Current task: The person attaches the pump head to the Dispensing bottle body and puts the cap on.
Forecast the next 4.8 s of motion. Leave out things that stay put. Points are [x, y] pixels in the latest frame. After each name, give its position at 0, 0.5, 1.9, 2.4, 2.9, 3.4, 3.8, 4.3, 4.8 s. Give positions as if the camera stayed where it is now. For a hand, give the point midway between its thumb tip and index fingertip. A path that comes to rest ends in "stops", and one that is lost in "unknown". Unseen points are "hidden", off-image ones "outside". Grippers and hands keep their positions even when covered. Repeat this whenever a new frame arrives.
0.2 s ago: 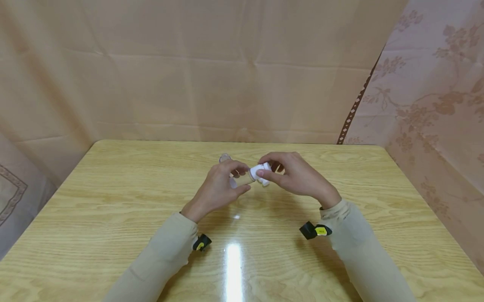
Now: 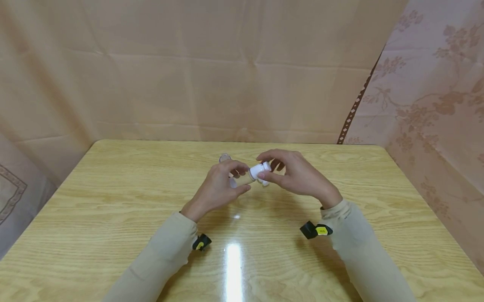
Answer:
clear plastic cap: hidden hidden hidden [293, 169] [293, 169] [293, 169] [292, 169] [293, 168] [298, 157]
right hand: [258, 169] [258, 172] [270, 163] [283, 160] [291, 162] [292, 165] [292, 166] [293, 166] [295, 156]

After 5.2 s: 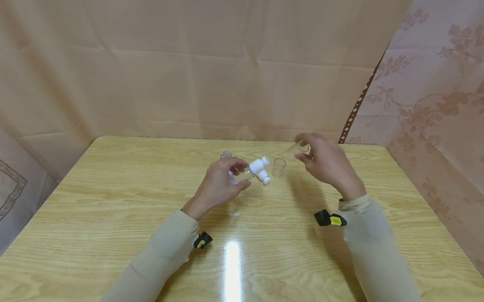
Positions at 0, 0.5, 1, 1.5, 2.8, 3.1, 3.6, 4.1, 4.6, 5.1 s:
clear dispensing bottle body: [240, 174] [241, 175] [240, 174] [241, 174] [242, 174] [241, 174] [241, 174] [241, 174] [239, 166] [226, 154]
white pump head: [259, 164] [259, 165] [258, 164] [258, 164] [259, 165] [258, 166] [259, 166] [258, 165] [252, 152] [227, 133]
clear plastic cap: [297, 149] [286, 149] [276, 153] [272, 156] [262, 162] [261, 163] [262, 163] [261, 163] [255, 148] [227, 127]
left hand: [249, 176] [249, 176] [249, 175] [250, 175] [251, 174] [252, 175] [252, 176] [253, 174] [248, 164] [230, 149]
right hand: [295, 149] [288, 145] [279, 150] [275, 152] [263, 161] [263, 162] [263, 162] [262, 161] [268, 151] [266, 153]

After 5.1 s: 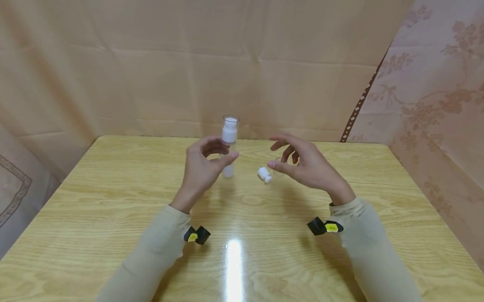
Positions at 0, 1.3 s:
right hand: [269, 152] [260, 177]

